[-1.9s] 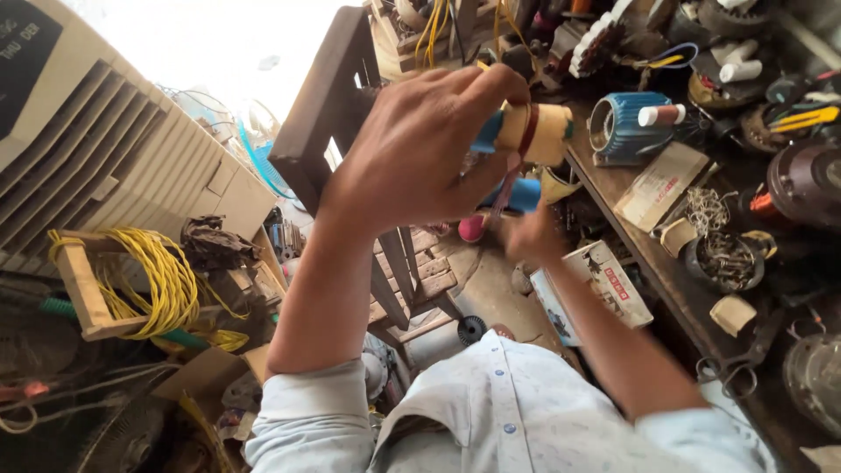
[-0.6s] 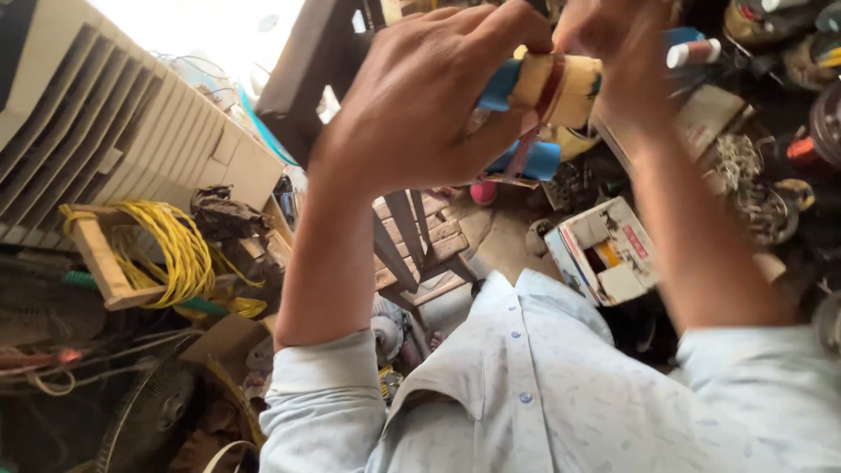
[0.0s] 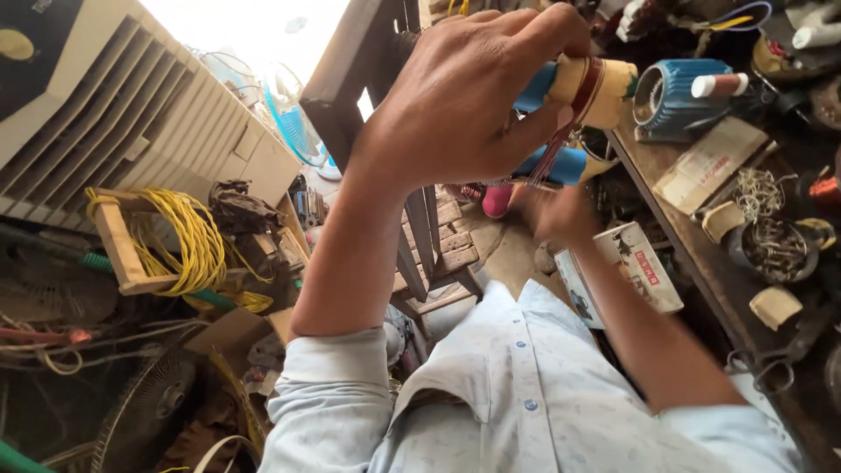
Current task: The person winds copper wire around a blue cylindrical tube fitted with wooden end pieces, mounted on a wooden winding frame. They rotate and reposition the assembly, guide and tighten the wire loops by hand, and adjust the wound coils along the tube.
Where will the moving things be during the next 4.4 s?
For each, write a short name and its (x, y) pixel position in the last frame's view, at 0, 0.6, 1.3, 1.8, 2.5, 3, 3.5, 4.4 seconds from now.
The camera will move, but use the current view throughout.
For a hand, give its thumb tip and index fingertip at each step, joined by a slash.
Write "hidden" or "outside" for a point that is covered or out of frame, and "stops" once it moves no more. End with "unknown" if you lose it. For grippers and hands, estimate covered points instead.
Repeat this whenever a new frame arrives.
copper wire: (580, 105) (589, 88) (582, 122) (567, 115) (567, 96) (576, 53) (572, 81) (591, 100)
left hand: (561, 99)/(574, 50) (567, 99)/(577, 41) (573, 121)/(580, 78) (544, 116)/(560, 65) (548, 90)/(552, 32) unknown
right hand: (542, 162)/(529, 165) (608, 226)/(609, 222) (620, 95)/(616, 100) (590, 100)/(582, 110) (619, 73)/(629, 80) (547, 321)/(568, 324) (516, 292)/(511, 297) (528, 164)/(523, 179)

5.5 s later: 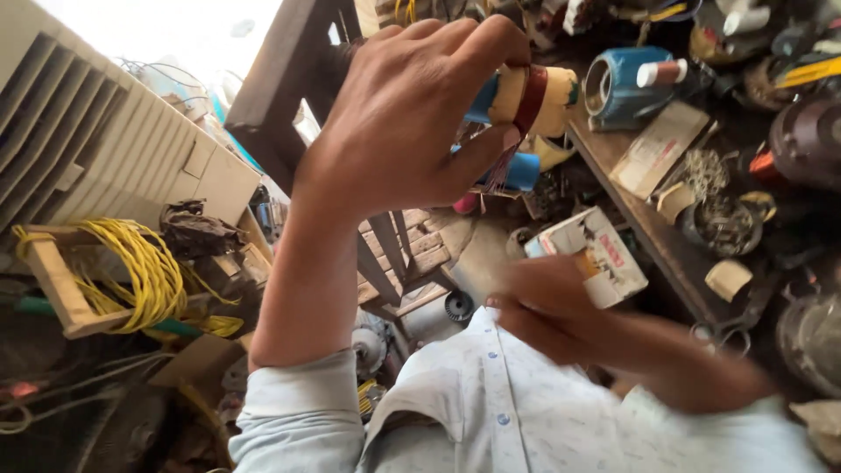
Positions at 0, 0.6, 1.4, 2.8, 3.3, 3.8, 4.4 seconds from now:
copper wire: (527, 108) (521, 115) (537, 90) (550, 105) (546, 113) (525, 109) (513, 99)
left hand: (502, 127)/(501, 68) (495, 136)/(506, 68) (508, 116)/(516, 40) (503, 127)/(516, 64) (499, 127)/(519, 78) (486, 121)/(516, 70) (502, 121)/(503, 60)
right hand: (504, 290)/(507, 308) (592, 167)/(577, 178) (497, 208)/(491, 234) (509, 131)/(515, 147) (542, 99)/(535, 114) (557, 80)/(551, 98) (490, 131)/(492, 147)

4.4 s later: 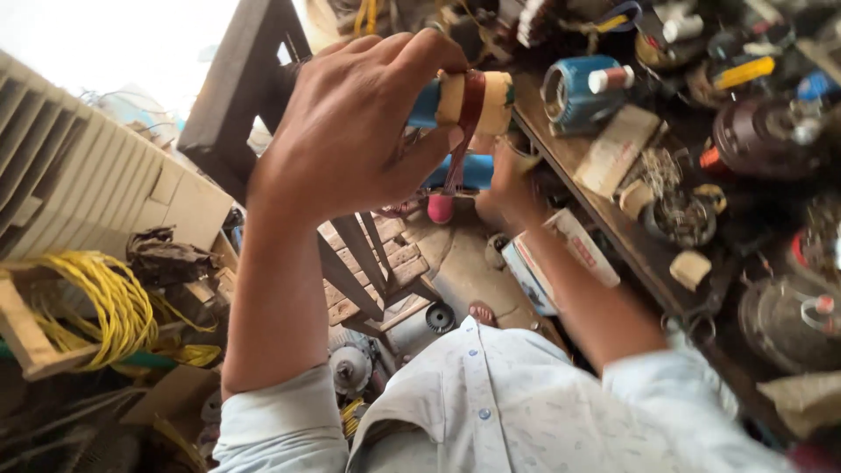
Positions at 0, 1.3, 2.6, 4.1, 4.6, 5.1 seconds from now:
copper wire: (469, 110) (460, 103) (485, 105) (498, 116) (500, 117) (488, 120)
left hand: (451, 130)/(445, 75) (433, 123)/(430, 65) (435, 127)/(437, 67) (451, 155)/(452, 78) (458, 164)/(460, 74) (445, 156)/(451, 70)
right hand: (450, 141)/(453, 156) (563, 172)/(539, 183) (469, 159)/(456, 149) (507, 108)/(494, 109) (462, 132)/(486, 104) (480, 115)/(479, 125)

